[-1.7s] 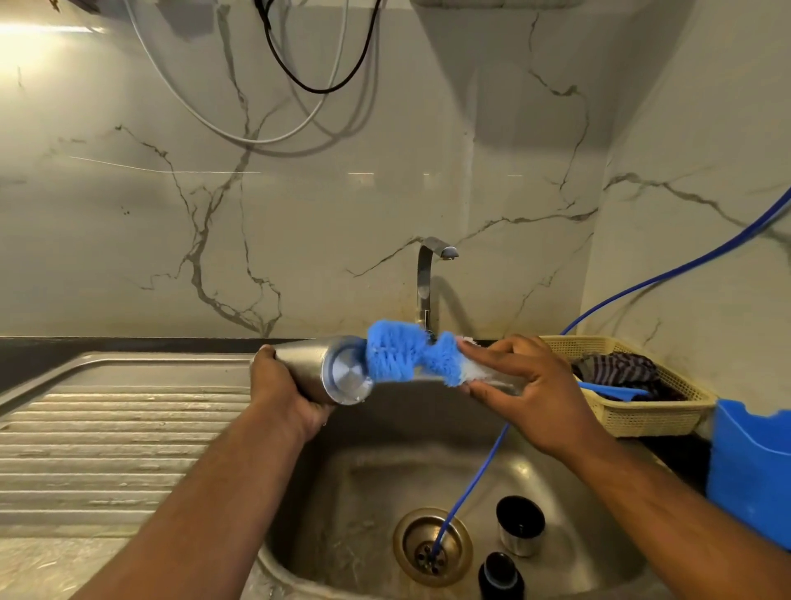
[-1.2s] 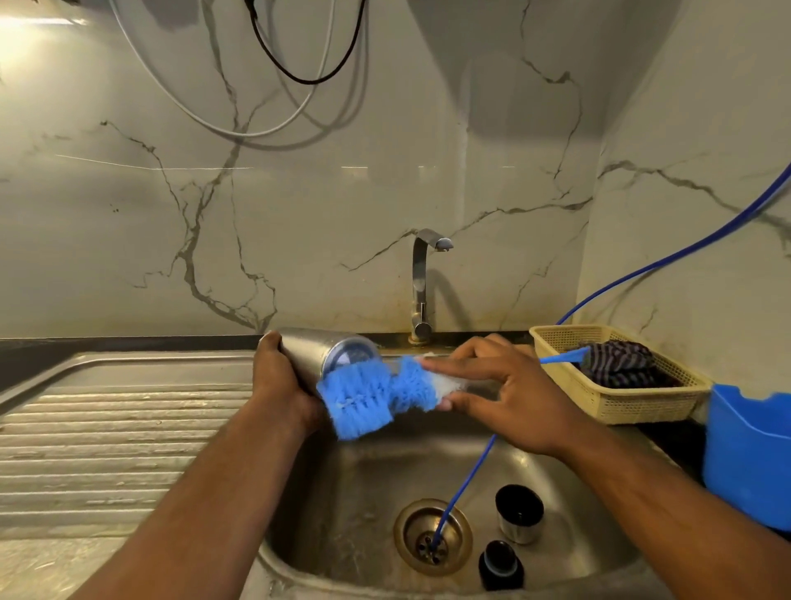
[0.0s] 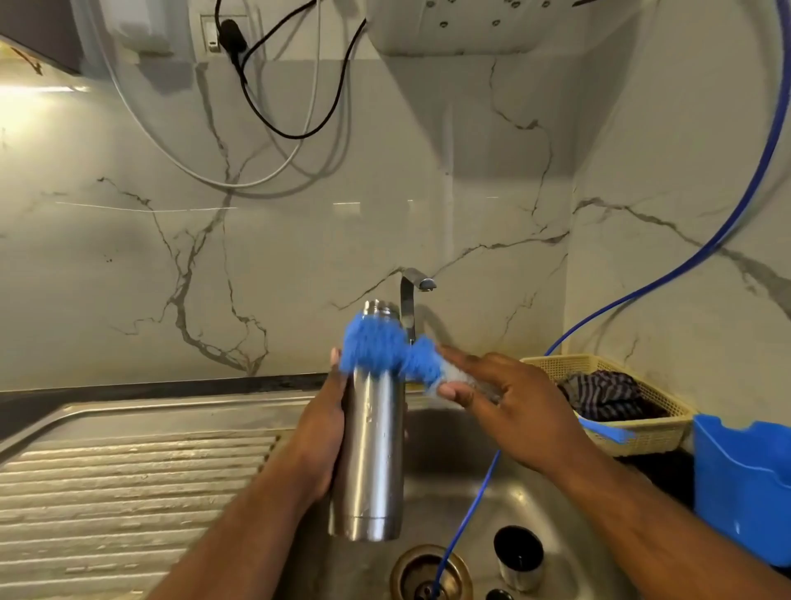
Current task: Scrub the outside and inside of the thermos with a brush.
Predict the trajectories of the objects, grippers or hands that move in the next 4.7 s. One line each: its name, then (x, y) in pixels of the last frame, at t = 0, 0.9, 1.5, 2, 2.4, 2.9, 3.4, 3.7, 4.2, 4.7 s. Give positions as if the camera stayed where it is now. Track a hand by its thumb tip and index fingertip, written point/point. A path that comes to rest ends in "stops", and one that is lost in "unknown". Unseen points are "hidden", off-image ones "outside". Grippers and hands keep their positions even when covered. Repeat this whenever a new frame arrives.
stainless steel thermos: (371, 427) (380, 448) (387, 429) (376, 432) (364, 428) (380, 442) (398, 445) (384, 443) (368, 442) (375, 452)
blue and white bottle brush: (457, 376) (448, 374) (482, 355) (457, 367) (482, 356) (465, 357) (457, 366) (450, 361) (483, 349) (457, 360)
left hand: (357, 355)/(387, 385) (417, 416)/(399, 384) (410, 395)/(390, 364) (411, 387)/(376, 361) (401, 371)/(354, 344) (414, 394)/(388, 366) (410, 370)/(398, 368) (417, 389)/(394, 368) (410, 379)/(377, 361) (416, 383)/(384, 363)
right hand: (445, 387)/(437, 343) (436, 401)/(433, 340) (462, 378)/(469, 322) (443, 393)/(443, 340) (474, 370)/(471, 317) (454, 376)/(448, 315) (455, 382)/(440, 328) (459, 367)/(442, 317) (489, 363)/(476, 306) (463, 377)/(443, 319)

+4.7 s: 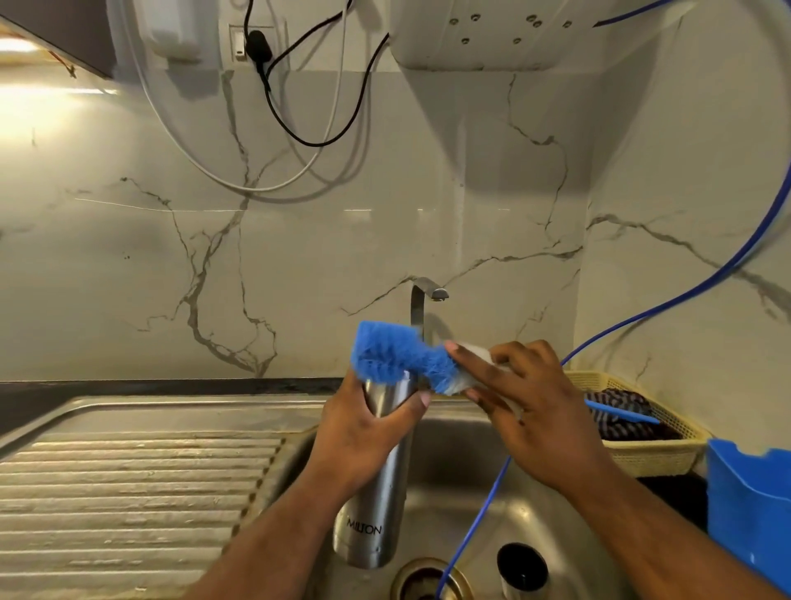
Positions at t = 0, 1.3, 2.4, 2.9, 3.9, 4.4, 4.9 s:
stainless steel thermos: (383, 460) (399, 448) (377, 459) (390, 468) (377, 462) (378, 429) (453, 484)
blue and white bottle brush: (470, 371) (504, 353) (504, 353) (472, 364) (506, 354) (517, 323) outside
left hand: (427, 392)/(396, 371) (399, 395)/(406, 375) (423, 402)/(396, 376) (432, 403)/(411, 385) (435, 410)/(394, 369) (422, 415)/(387, 369) (507, 484)/(467, 413)
right hand: (474, 388)/(457, 329) (509, 379)/(492, 317) (511, 374)/(490, 318) (478, 390)/(450, 326) (515, 379)/(490, 317) (530, 352)/(494, 284) (778, 359)/(694, 316)

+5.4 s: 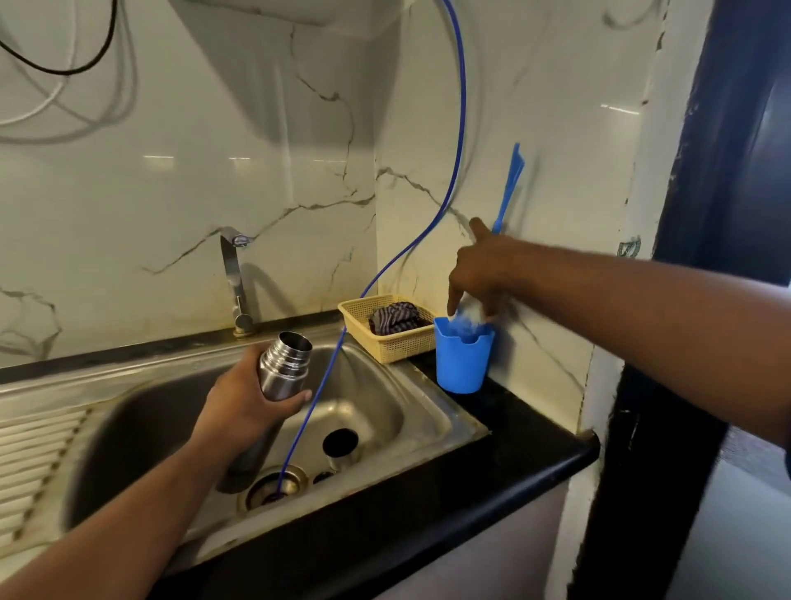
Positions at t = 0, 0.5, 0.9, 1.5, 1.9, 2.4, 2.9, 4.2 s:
stainless steel thermos: (269, 406) (261, 406) (252, 403) (216, 392) (213, 392) (177, 366) (107, 364) (139, 356)
blue and white bottle brush: (480, 287) (479, 271) (491, 218) (298, 281) (285, 266) (267, 321) (253, 324) (244, 349)
left hand: (311, 401)/(280, 352) (305, 398)/(274, 350) (294, 390)/(263, 344) (258, 371)/(223, 338) (252, 375)/(221, 337) (239, 371)/(218, 321) (188, 372)/(181, 321) (194, 378)/(193, 324)
right hand: (491, 318)/(451, 305) (491, 305)/(451, 293) (496, 255)/(463, 236) (276, 281)/(276, 267) (271, 285)/(246, 262) (276, 343)/(215, 307) (285, 314)/(300, 321) (253, 343)/(267, 360)

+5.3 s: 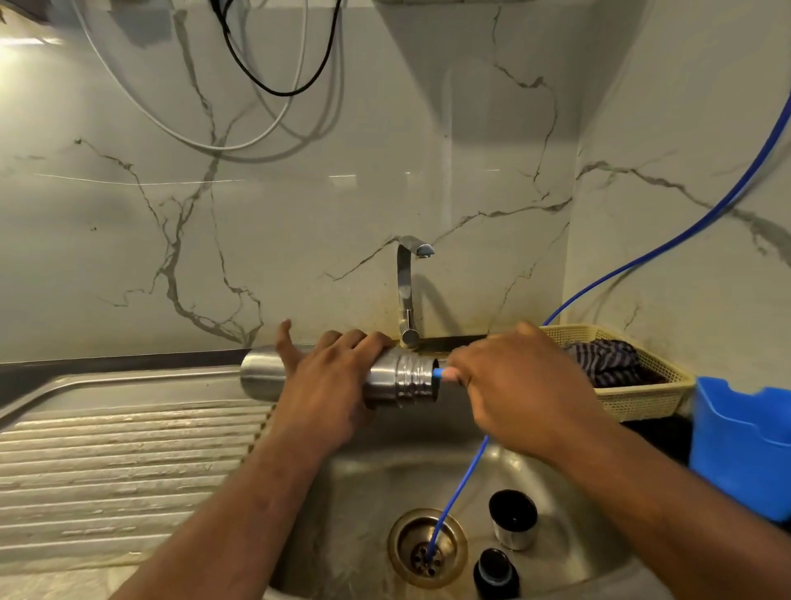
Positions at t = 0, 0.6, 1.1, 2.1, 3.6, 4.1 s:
blue and white bottle brush: (439, 372) (433, 382) (439, 380) (435, 403) (430, 393) (428, 381)
right hand: (449, 363)/(447, 373) (440, 367)/(445, 382) (438, 366)/(448, 375) (432, 413)/(448, 424) (425, 402)/(437, 400) (433, 390)/(433, 377)

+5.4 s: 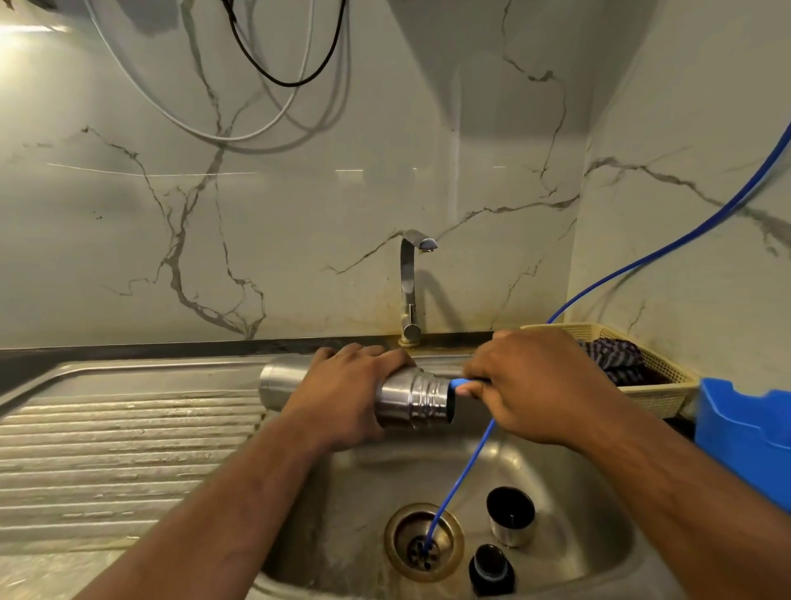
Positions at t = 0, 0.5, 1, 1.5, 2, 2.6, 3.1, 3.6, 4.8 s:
stainless steel thermos: (356, 393) (342, 397) (360, 384) (337, 401) (340, 400) (350, 395) (342, 392) (334, 399) (344, 393)
blue and white bottle brush: (456, 385) (446, 374) (450, 349) (445, 380) (446, 374) (454, 360) (449, 363) stops
left hand: (395, 423)/(414, 357) (395, 404)/(386, 347) (403, 414)/(396, 345) (388, 413)/(387, 360) (396, 421)/(386, 360) (403, 415)/(399, 351) (393, 410)/(394, 350) (387, 413)/(382, 346) (396, 421)/(393, 352)
right hand: (451, 378)/(470, 383) (443, 385)/(454, 372) (460, 333)/(469, 345) (450, 373)/(455, 372) (453, 349)/(463, 365) (461, 344)/(464, 351) (451, 365)/(454, 354) (442, 375)/(439, 355) (452, 362)/(448, 357)

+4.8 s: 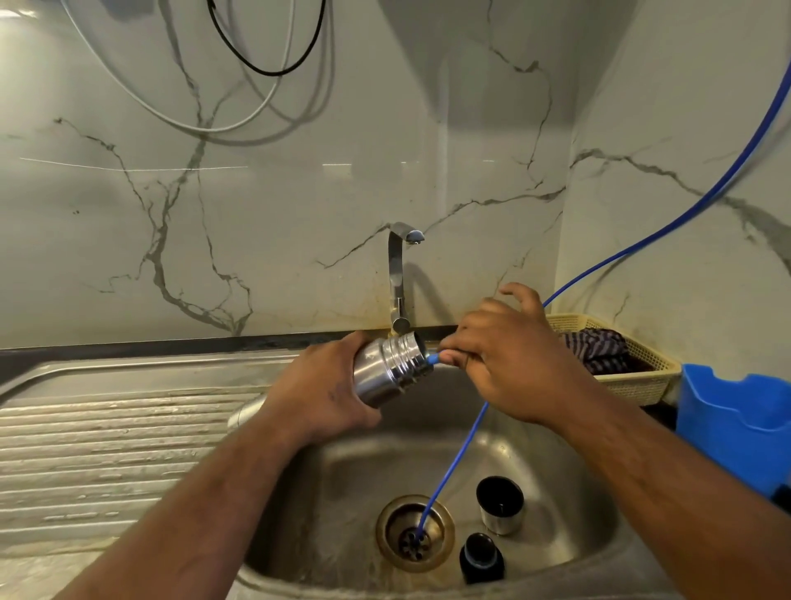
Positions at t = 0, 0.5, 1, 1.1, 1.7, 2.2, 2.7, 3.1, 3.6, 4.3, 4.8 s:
stainless steel thermos: (331, 387) (314, 377) (296, 377) (280, 377) (333, 380) (326, 375) (275, 369) (279, 371) (279, 369) (298, 355) (307, 366)
blue and white bottle brush: (431, 359) (446, 333) (448, 321) (468, 307) (436, 341) (431, 340) (455, 311) (451, 313) (449, 318) (421, 345) (417, 354)
left hand: (385, 414)/(381, 345) (361, 402)/(364, 334) (339, 414)/(346, 350) (327, 411)/(334, 349) (377, 409)/(380, 337) (367, 404)/(371, 335) (326, 393)/(331, 330) (329, 397)/(332, 332) (333, 393)/(335, 329) (358, 387)/(366, 319) (359, 387)/(362, 320)
right hand: (440, 353)/(436, 349) (495, 320)/(487, 312) (514, 293)/(500, 285) (533, 282)/(522, 271) (459, 339)/(447, 337) (461, 335)/(446, 334) (519, 298)/(498, 290) (514, 300)/(492, 291) (506, 310)/(487, 301) (442, 329)/(455, 344) (432, 360)/(431, 349)

